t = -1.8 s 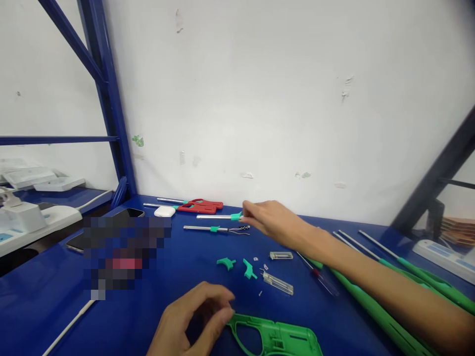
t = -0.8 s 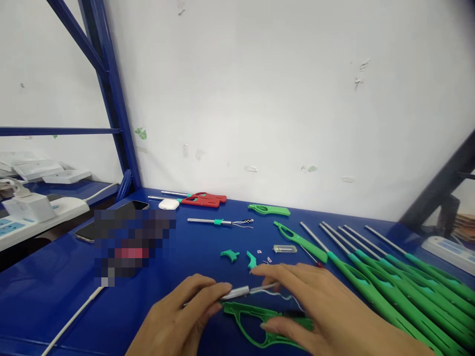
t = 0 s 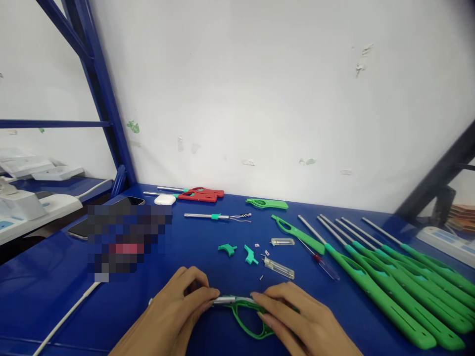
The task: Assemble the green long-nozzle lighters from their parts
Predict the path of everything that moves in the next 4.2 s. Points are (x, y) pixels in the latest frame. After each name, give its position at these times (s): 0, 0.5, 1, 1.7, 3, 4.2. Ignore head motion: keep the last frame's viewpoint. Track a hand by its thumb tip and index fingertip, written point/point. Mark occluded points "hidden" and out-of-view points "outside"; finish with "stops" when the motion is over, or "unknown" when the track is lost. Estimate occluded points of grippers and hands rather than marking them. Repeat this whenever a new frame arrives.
green lighter casing half: (254, 316) (254, 319) (256, 322) (268, 321) (276, 321) (276, 327)
metal nozzle with teal collar and wires: (218, 301) (213, 304) (212, 307) (216, 306) (194, 300) (186, 308)
teal plastic trigger: (227, 249) (227, 249) (227, 249) (227, 249) (261, 316) (265, 321)
left hand: (202, 297)/(223, 297) (212, 307)/(230, 306) (212, 302)/(228, 308) (213, 301)/(230, 306) (232, 314)/(258, 304) (239, 311)/(256, 312)
right hand: (266, 315)/(246, 298) (269, 317)/(247, 301) (269, 321)/(248, 302) (286, 327)/(277, 313) (295, 319)/(285, 324) (288, 324)/(288, 336)

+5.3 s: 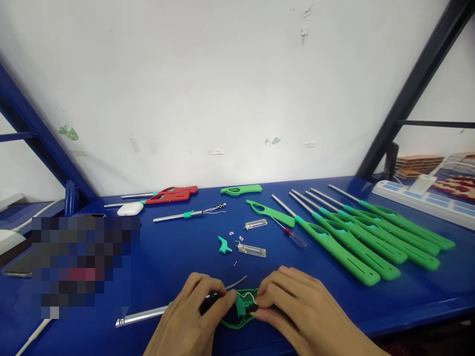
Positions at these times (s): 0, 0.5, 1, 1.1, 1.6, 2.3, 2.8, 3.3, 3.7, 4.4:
metal nozzle with teal collar and wires: (162, 311) (163, 311) (162, 310) (163, 310) (162, 311) (162, 311) (162, 309) (162, 309) (162, 309) (171, 304)
left hand: (208, 306)/(238, 294) (228, 306)/(237, 300) (228, 309)/(236, 296) (229, 308)/(235, 296) (231, 309)/(237, 296) (228, 307)/(239, 301) (226, 307)/(236, 303) (226, 307)/(237, 298) (227, 307)/(237, 297) (194, 299)/(210, 298)
right hand: (257, 308)/(259, 316) (260, 310)/(259, 315) (259, 296)/(265, 315) (259, 293)/(263, 312) (258, 300)/(263, 317) (259, 306)/(263, 323) (258, 303)/(265, 324) (264, 299)/(260, 313) (263, 301)/(257, 315) (258, 309)/(255, 312)

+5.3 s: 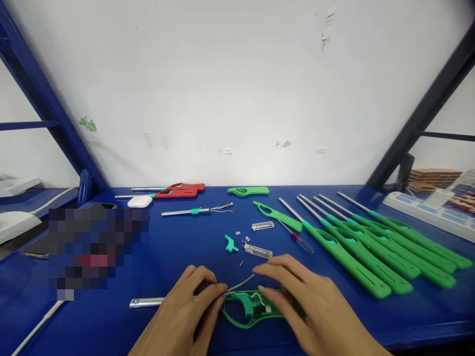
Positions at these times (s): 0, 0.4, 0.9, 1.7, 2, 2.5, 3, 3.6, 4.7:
metal nozzle with teal collar and wires: (163, 302) (161, 302) (161, 303) (156, 306) (180, 303) stops
clear fuel tank: (258, 251) (258, 251) (258, 251) (257, 251) (254, 249) (277, 245) (277, 245) (273, 275) (272, 281)
small white valve clip: (247, 238) (247, 238) (247, 238) (247, 238) (247, 238) (250, 232) (253, 226) (259, 273) (263, 283)
left hand: (215, 293)/(231, 290) (217, 294)/(233, 292) (215, 295)/(233, 294) (215, 286)/(235, 281) (222, 251)/(233, 254) (251, 239)/(250, 225) (256, 227)/(252, 220) (262, 266)/(258, 274) (259, 272)/(259, 293)
right hand: (265, 286)/(250, 271) (251, 284)/(238, 289) (248, 285)/(247, 296) (258, 254)/(253, 249) (258, 251)/(260, 251) (285, 246)/(279, 247) (283, 250)/(275, 239) (276, 276)/(272, 277) (276, 276)/(270, 277)

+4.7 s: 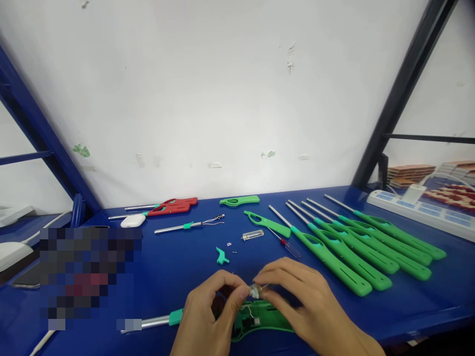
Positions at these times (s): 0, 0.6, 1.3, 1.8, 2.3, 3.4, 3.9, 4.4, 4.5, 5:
green lighter casing half: (260, 319) (260, 319) (260, 319) (261, 319) (260, 322) (258, 321) (256, 322) (256, 324) stops
metal nozzle with teal collar and wires: (171, 319) (171, 319) (171, 319) (172, 318) (170, 319) (170, 318) (171, 322) (163, 324) (142, 330) (139, 320)
clear fuel tank: (261, 290) (260, 295) (269, 273) (268, 274) (264, 287) (263, 290) (265, 292) (267, 294) (266, 298) (269, 300)
small white valve clip: (249, 292) (253, 299) (255, 275) (253, 275) (252, 290) (249, 294) (250, 297) (251, 299) (250, 302) (254, 305)
left hand: (246, 282)/(247, 303) (245, 285)/(249, 313) (242, 289)/(251, 283) (240, 292)/(251, 305) (234, 292)/(245, 289) (238, 293)/(247, 298) (240, 295)/(247, 304) (219, 312)/(233, 289) (205, 309)/(222, 290) (203, 307)/(219, 315)
right hand: (262, 284)/(256, 286) (267, 287)/(257, 293) (268, 275)/(261, 276) (265, 277)/(259, 275) (267, 286)/(255, 288) (265, 294)/(255, 290) unknown

